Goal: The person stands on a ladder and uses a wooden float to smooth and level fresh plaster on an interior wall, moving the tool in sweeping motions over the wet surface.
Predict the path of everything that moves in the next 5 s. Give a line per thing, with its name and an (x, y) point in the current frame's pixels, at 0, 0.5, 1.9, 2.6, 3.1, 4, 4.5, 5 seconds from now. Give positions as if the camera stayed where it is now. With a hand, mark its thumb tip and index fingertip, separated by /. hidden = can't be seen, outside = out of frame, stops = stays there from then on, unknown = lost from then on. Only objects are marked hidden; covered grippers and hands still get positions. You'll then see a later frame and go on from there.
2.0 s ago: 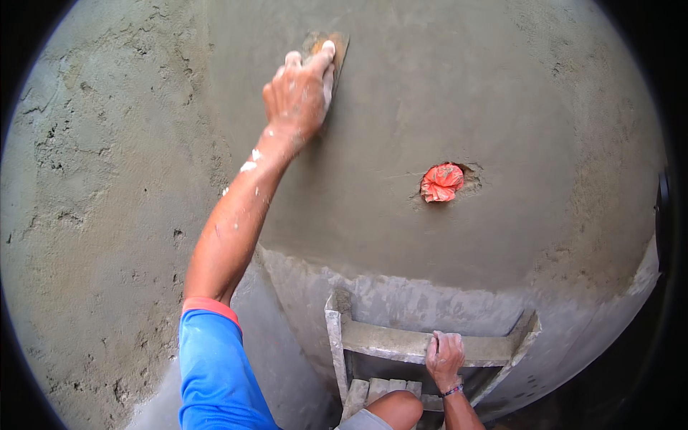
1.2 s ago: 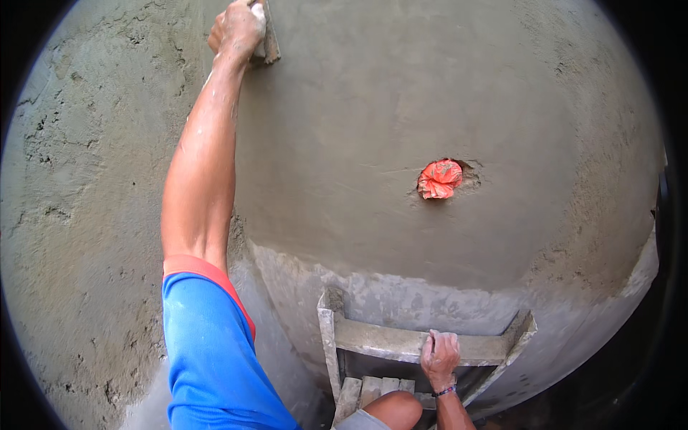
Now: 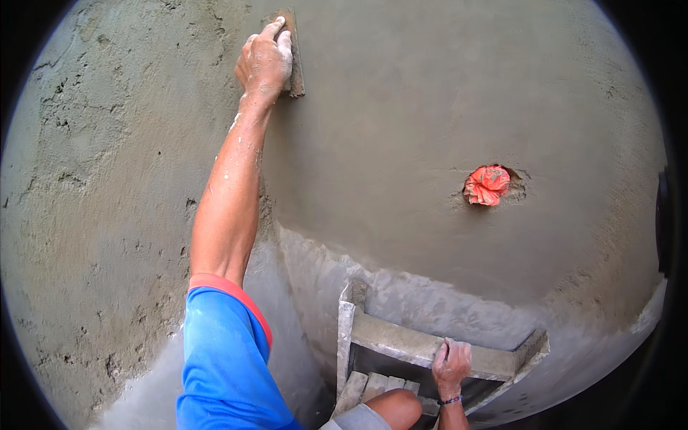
wooden plastering float: (287, 53) (333, 100) (360, 186) (336, 109) (365, 192) (344, 217) (317, 262) (338, 235)
left hand: (289, 37)/(283, 23) (335, 99)/(334, 76) (366, 187)/(378, 166) (348, 104)/(353, 79) (369, 193)/(393, 174) (346, 226)/(360, 207) (322, 265)/(328, 248) (342, 235)/(348, 214)

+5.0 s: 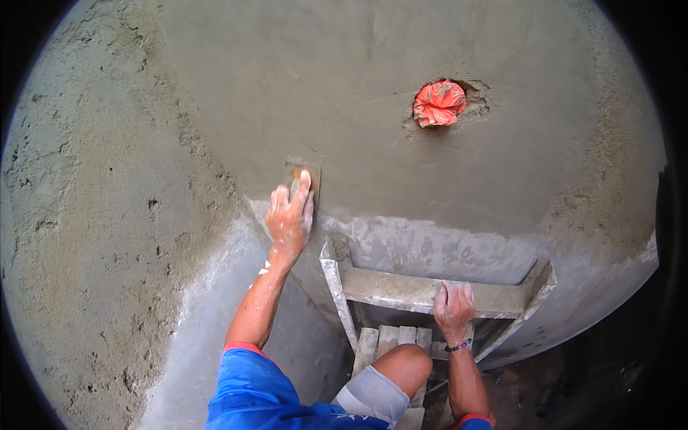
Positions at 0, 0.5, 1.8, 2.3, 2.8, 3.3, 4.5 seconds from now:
wooden plastering float: (302, 196) (259, 103) (209, 57) (266, 176) (209, 48) (293, 251) (242, 185)
left hand: (308, 195)/(306, 172) (265, 103)/(250, 74) (202, 42)/(189, 29) (267, 172)/(256, 150) (201, 33)/(192, 21) (294, 245)/(283, 229) (241, 182)/(222, 160)

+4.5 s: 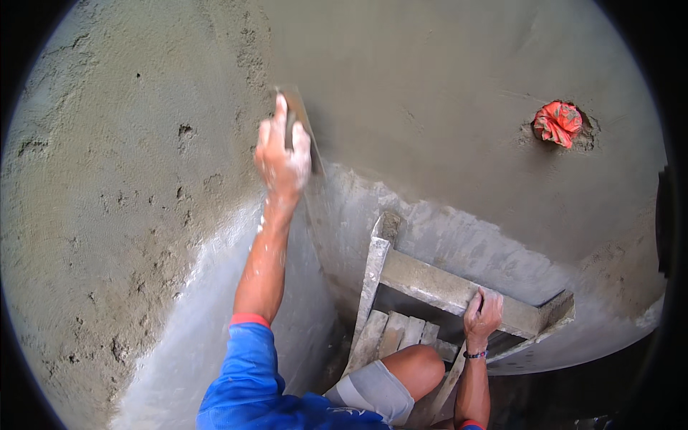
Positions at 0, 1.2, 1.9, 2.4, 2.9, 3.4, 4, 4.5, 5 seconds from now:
wooden plastering float: (297, 131) (325, 190) (324, 133) (321, 223) (328, 153) (298, 76) (321, 181) (383, 155) outside
left hand: (296, 128)/(279, 97) (327, 190)/(320, 164) (327, 127)/(319, 96) (318, 209)/(313, 190) (325, 132)/(324, 109) (292, 63)/(284, 31) (324, 185)/(330, 161) (378, 170)/(409, 148) outside
right hand: (481, 294)/(481, 288) (480, 293)/(481, 288) (478, 295)/(479, 288) (463, 293)/(471, 286) (461, 293)/(471, 288) (473, 294)/(477, 285) stops

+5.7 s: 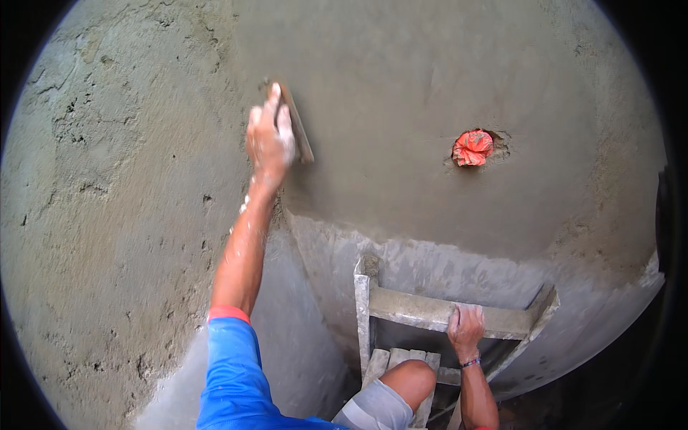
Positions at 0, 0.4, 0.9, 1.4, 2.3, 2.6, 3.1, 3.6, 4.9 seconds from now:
wooden plastering float: (289, 120) (342, 127) outside (312, 12) (371, 46) outside outside (425, 14) (396, 74)
left hand: (283, 109)/(275, 86) (346, 128)/(351, 101) outside outside (377, 48)/(385, 23) outside outside (434, 12)/outside (401, 86)/(418, 56)

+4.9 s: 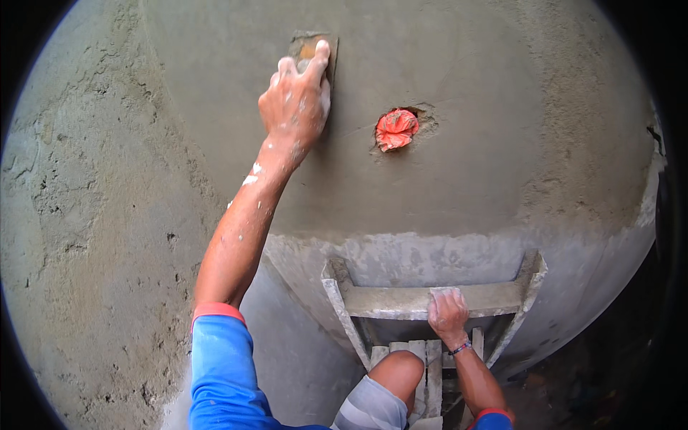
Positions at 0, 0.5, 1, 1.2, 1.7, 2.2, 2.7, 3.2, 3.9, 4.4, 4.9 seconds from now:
wooden plastering float: (311, 77) (250, 89) (239, 83) (189, 15) (212, 42) (225, 12) outside outside outside outside outside
left hand: (319, 87)/(327, 53) (245, 79)/(236, 57) (240, 74)/(238, 52) (183, 2)/outside (218, 48)/(211, 22) (235, 16)/outside outside outside outside outside unknown
right hand: (433, 304)/(433, 294) (435, 301)/(435, 292) (436, 304)/(436, 295) (439, 306)/(440, 297) (435, 333)/(436, 318) (509, 330)/(505, 314) (524, 287)/(514, 268) (518, 324)/(512, 309) (517, 321)/(508, 308) (475, 289)/(464, 281) (454, 222)/(445, 220)

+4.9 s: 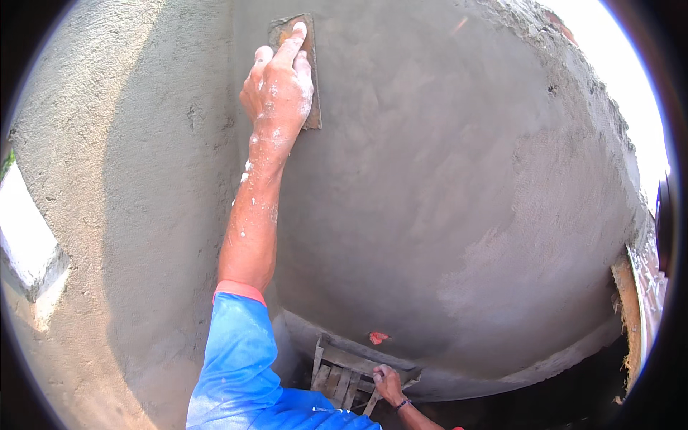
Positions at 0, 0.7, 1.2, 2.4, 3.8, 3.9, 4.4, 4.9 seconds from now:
wooden plastering float: (297, 72) (334, 124) (371, 95) (313, 112) (273, 234) (283, 257) (297, 53) (278, 110)
left hand: (301, 63)/(301, 36) (342, 125)/(354, 87) (364, 118)/(389, 83) (321, 111)/(334, 80) (279, 234)/(275, 215) (290, 258)/(282, 240) (309, 44)/(309, 17) (286, 98)/(274, 73)
right hand: (377, 376)/(376, 371) (374, 370)/(374, 365) (372, 374)/(372, 369) (367, 370)/(367, 366) (363, 381)/(363, 378) (364, 374)/(363, 371) (365, 380)/(365, 376) (362, 387)/(362, 384)

